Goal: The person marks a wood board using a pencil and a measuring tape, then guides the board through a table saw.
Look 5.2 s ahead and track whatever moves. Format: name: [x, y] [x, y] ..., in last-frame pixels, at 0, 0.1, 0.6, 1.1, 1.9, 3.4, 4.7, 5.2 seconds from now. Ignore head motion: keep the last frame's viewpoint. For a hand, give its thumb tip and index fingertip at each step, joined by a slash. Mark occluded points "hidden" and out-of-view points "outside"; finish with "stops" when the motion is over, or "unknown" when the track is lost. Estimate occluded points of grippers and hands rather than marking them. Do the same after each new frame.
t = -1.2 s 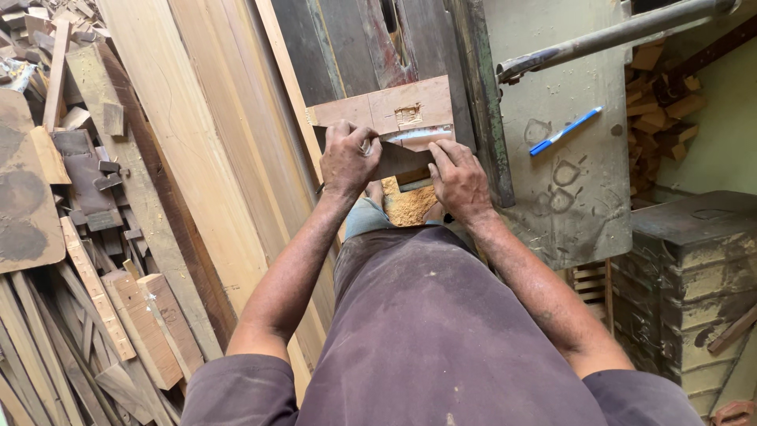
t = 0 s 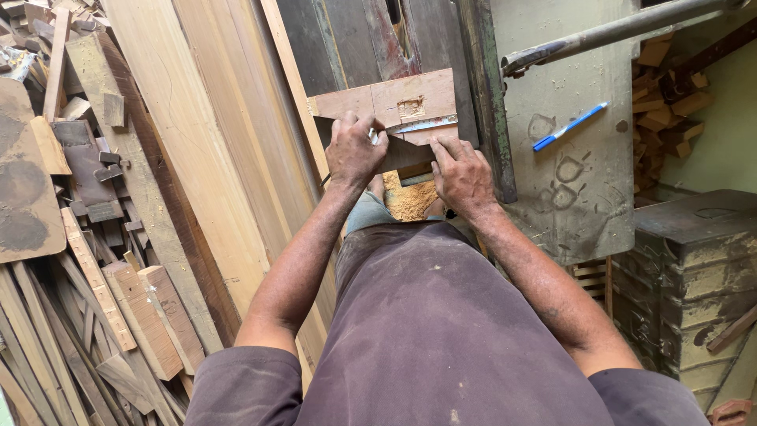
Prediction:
angled wood board: [393, 106] [393, 107] [392, 105] [390, 105] [392, 105] [418, 95] [416, 54] [410, 15]
white and orange tape measure: [374, 136] [374, 136] [373, 136] [378, 131] [379, 127] [575, 198] stops
left hand: [384, 135]/[377, 132] [384, 135]/[376, 132] [393, 138]/[374, 133] [395, 134]/[376, 129] [394, 132]/[377, 128] [377, 137]/[362, 94] [387, 104]/[365, 58] [384, 68]/[356, 19]
right hand: [435, 166]/[433, 141] [435, 166]/[434, 141] [436, 158]/[410, 136] [438, 153]/[412, 130] [444, 159]/[425, 136] [475, 125]/[477, 108] [458, 79]/[448, 56] [452, 28]/[434, 2]

